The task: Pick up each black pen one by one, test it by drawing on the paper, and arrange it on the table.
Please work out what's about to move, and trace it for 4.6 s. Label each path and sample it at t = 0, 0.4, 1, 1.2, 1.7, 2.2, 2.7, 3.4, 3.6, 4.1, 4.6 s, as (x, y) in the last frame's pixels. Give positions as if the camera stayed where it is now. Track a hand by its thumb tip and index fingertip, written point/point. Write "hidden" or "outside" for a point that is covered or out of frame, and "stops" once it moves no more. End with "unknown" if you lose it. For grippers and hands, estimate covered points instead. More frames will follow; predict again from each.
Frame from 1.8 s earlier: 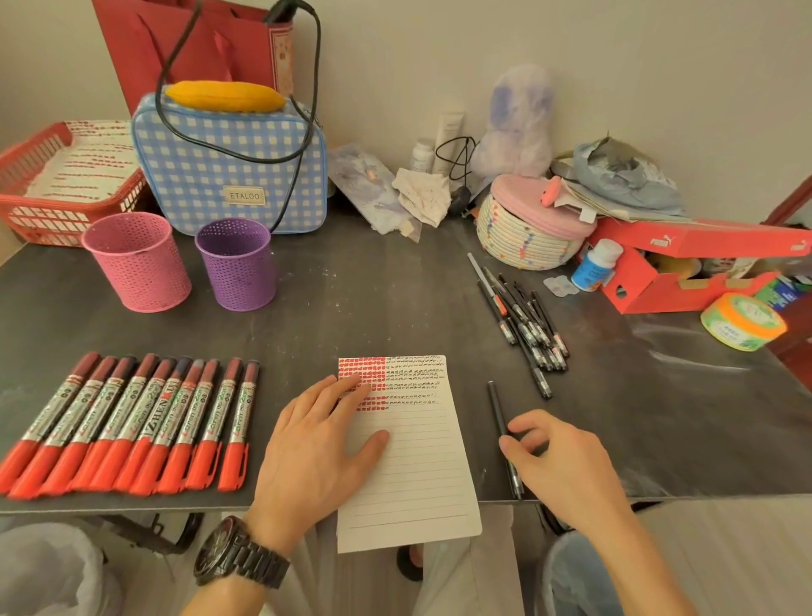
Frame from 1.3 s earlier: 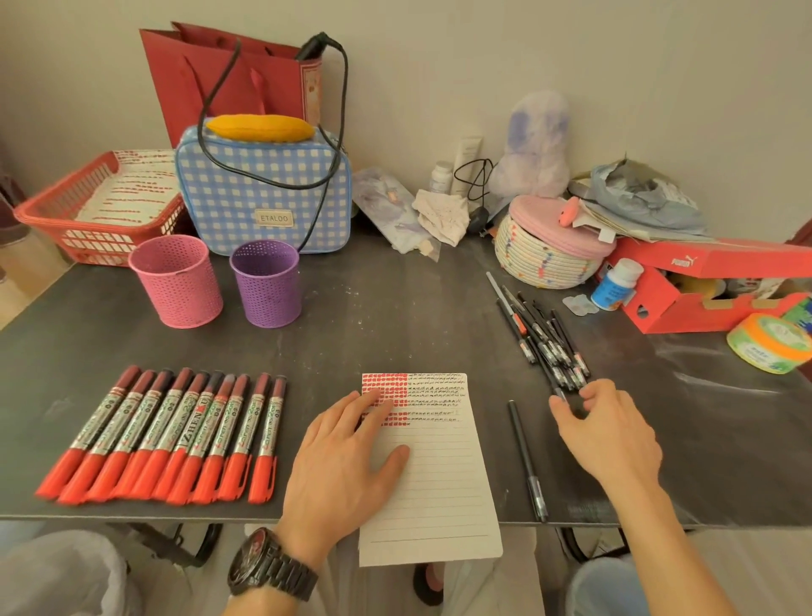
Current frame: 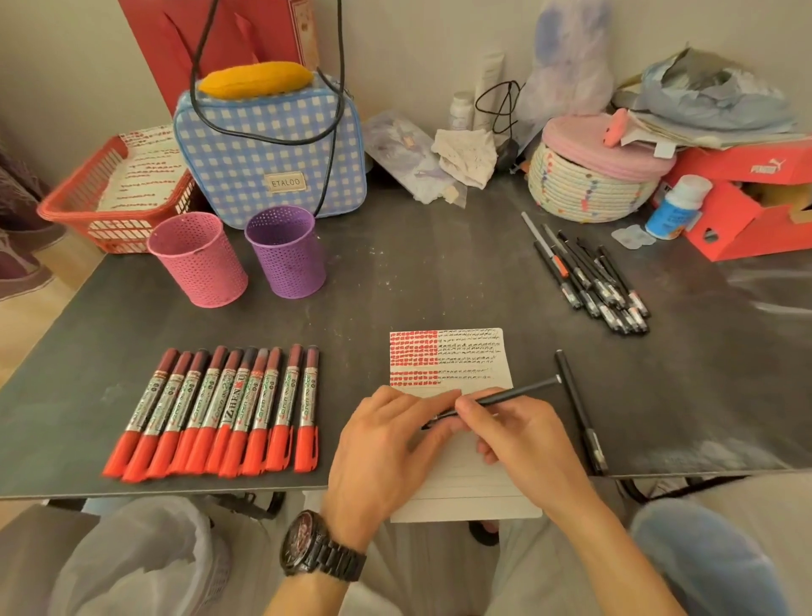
black gel pen: (492, 399) (489, 406) (554, 365) (571, 364) (527, 352) (514, 363) (512, 363) (513, 363) (513, 364) (545, 354) (544, 373)
left hand: (457, 418)/(455, 389) (453, 413)/(420, 442) (443, 411)/(419, 391) (454, 419)/(416, 391) (457, 423)/(416, 404) (455, 417)/(416, 402) (455, 416)/(417, 403) (455, 417)/(417, 404) (454, 417)/(416, 404) (427, 393)/(421, 403) (431, 393)/(429, 359)
right hand: (460, 399)/(450, 406) (467, 405)/(460, 411) (542, 347)/(525, 343) (555, 347)/(538, 347) (491, 337)/(498, 350) (476, 352)/(489, 378) (476, 352)/(487, 374) (478, 356)/(486, 374) (480, 356)/(490, 376) (513, 322)/(514, 352) (531, 370)/(516, 366)

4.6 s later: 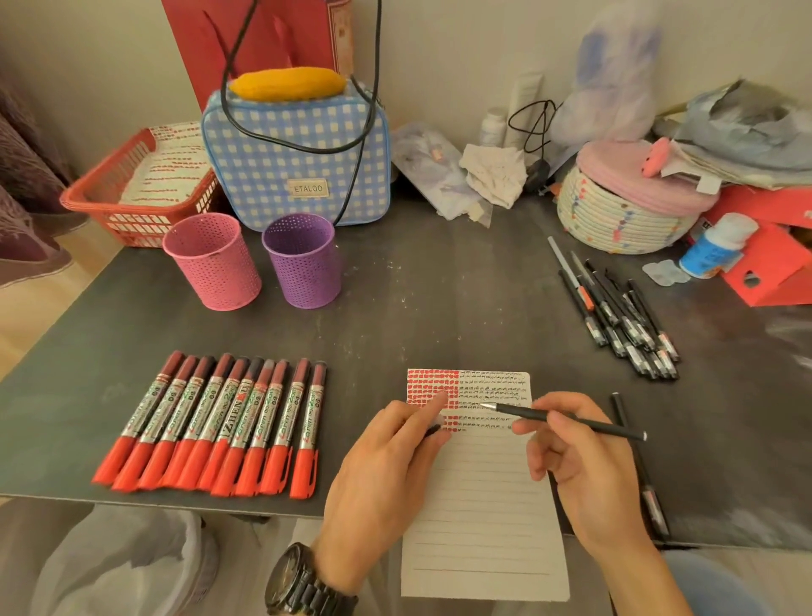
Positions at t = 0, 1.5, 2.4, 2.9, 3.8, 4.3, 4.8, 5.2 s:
black gel pen: (565, 420) (490, 435) (675, 477) (655, 462) stops
black gel pen: (581, 309) (581, 309) (581, 309) (581, 309) (577, 300) (566, 294) (511, 443) (503, 449)
left hand: (440, 428)/(440, 389) (451, 449)/(452, 422) (441, 447)/(442, 418) (444, 446)/(444, 418) (448, 437)/(443, 387) (448, 437)/(441, 392) (478, 461)/(460, 410) (462, 448)/(430, 473)
right hand: (551, 415)/(535, 410) (480, 434)/(478, 430) (655, 461)/(659, 436) (639, 438)/(637, 417) (582, 323)/(590, 309) (565, 319)/(572, 305) (471, 447)/(479, 436) (475, 451)/(468, 448)

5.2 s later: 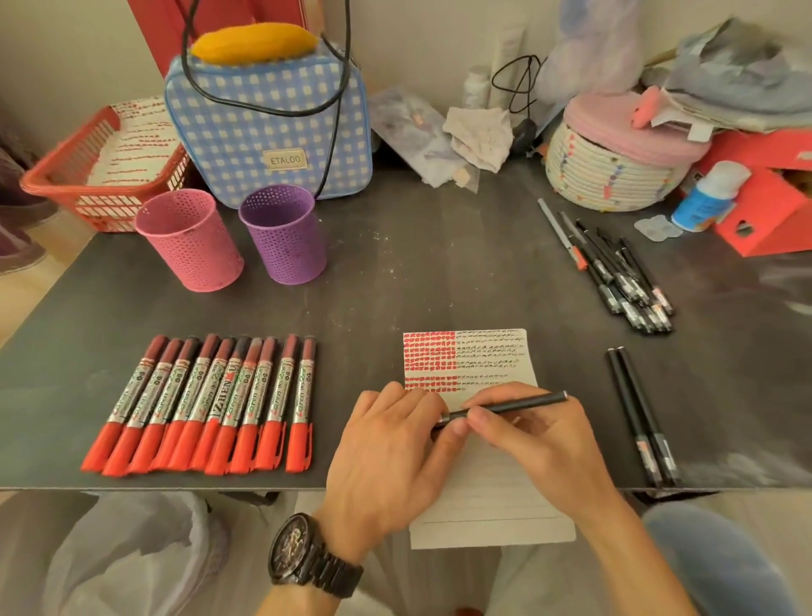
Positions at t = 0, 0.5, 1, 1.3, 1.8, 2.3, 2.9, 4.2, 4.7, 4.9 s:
black gel pen: (500, 408) (541, 385) (538, 340) (531, 355) (535, 353) (533, 355) (534, 356) (547, 381) (546, 392) (543, 394)
left hand: (458, 410)/(428, 437) (478, 423)/(422, 428) (459, 416)/(421, 364) (457, 415)/(419, 364) (457, 413)/(419, 365) (458, 414)/(415, 355) (458, 413)/(416, 359) (437, 398)/(436, 355) (442, 400)/(438, 383) (441, 399)/(437, 381)
right hand: (471, 411)/(464, 409) (528, 382)/(519, 388) (495, 326)/(490, 339) (483, 335)/(496, 372) (494, 343)/(502, 372) (492, 345)/(502, 375) (495, 346)/(504, 376) (526, 363)/(514, 375) (531, 384)/(516, 381) (529, 385)/(516, 384)

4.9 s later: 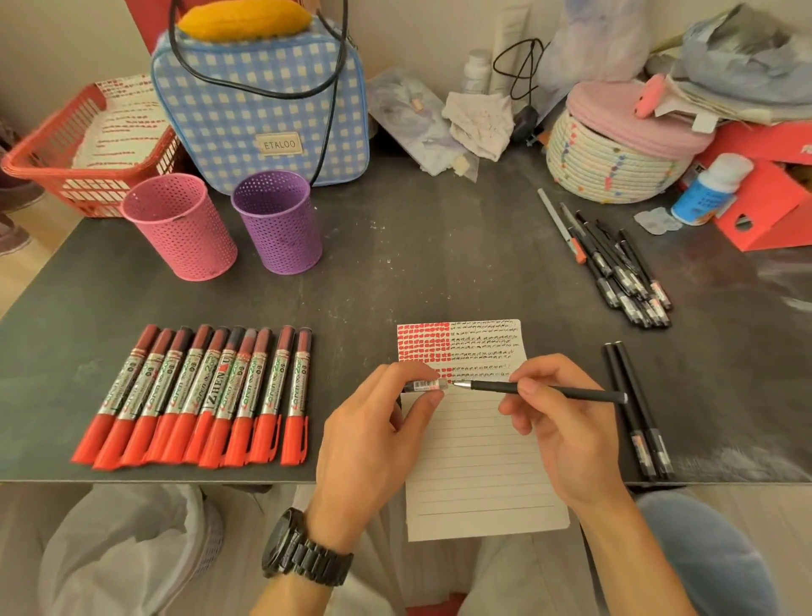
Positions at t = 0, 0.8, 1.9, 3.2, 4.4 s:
black gel pen: (540, 390) (489, 398) (699, 412) (659, 409) (659, 409)
light grey pen with orange cap: (561, 226) (561, 226) (561, 226) (561, 226) (548, 318)
left hand: (438, 394)/(434, 376) (447, 412)/(444, 391) (440, 406)/(428, 370) (439, 404)/(435, 368) (457, 409)/(443, 356)
right hand: (527, 381)/(513, 379) (471, 395)/(470, 393) (663, 402)/(681, 397) (617, 304)/(621, 308) (497, 354)/(494, 347)

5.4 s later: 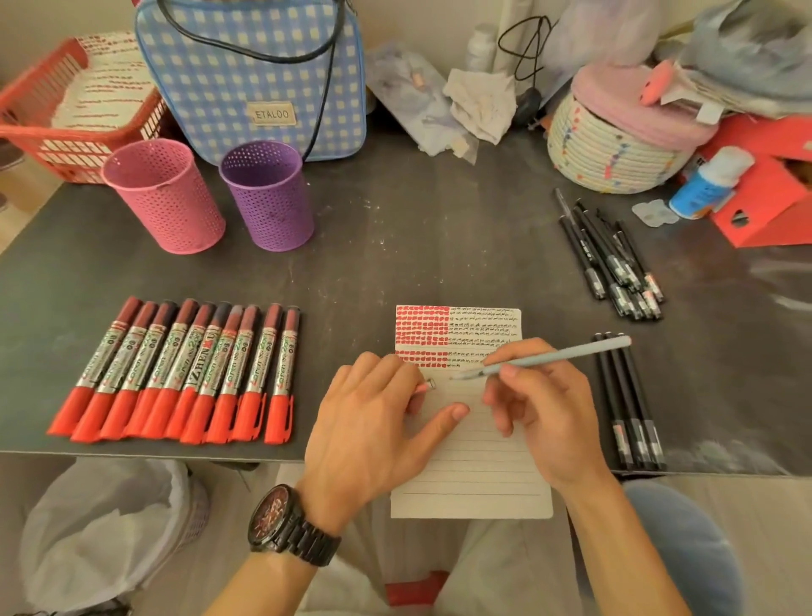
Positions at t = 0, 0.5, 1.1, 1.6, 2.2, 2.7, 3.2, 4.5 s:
light grey pen with orange cap: (540, 358) (551, 326) (537, 333) (539, 333) (556, 333) (562, 362) (551, 366) (502, 363)
left hand: (458, 396)/(407, 410) (450, 392)/(413, 377) (445, 391)/(411, 359) (445, 393)/(412, 367) (443, 385)/(411, 383) (417, 365)/(417, 358) (423, 373)/(422, 355) (429, 385)/(437, 361)
right hand: (501, 366)/(488, 365) (482, 305)/(499, 345) (481, 328)/(494, 355) (482, 329)/(496, 357) (497, 307)/(506, 346) (527, 335)/(511, 348) (529, 351)/(523, 355) (496, 354)/(488, 353)

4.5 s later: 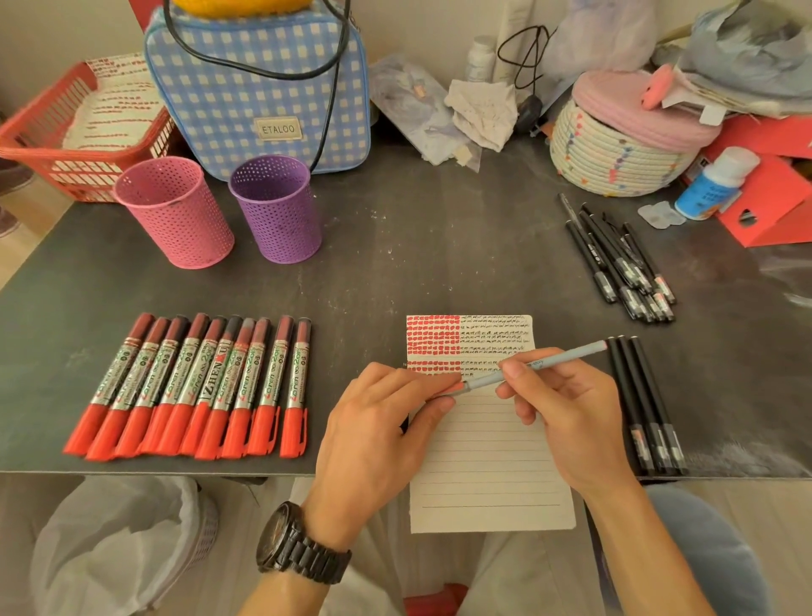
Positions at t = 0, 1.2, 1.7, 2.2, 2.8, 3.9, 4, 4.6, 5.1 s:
light grey pen with orange cap: (520, 370) (569, 356) outside outside hidden hidden hidden hidden hidden
left hand: (444, 394)/(450, 369) (431, 381)/(425, 331) (522, 378)/(518, 321) (789, 482)/(767, 417) outside outside (811, 421)/(810, 370) (432, 393)/(419, 354) (436, 388)/(425, 342)
right hand: (512, 361)/(503, 360) (591, 352)/(578, 344) outside outside (668, 598)/(656, 586) (707, 569)/(694, 560) (766, 567)/(758, 556) (630, 305)/(633, 290) (597, 278)/(605, 277)

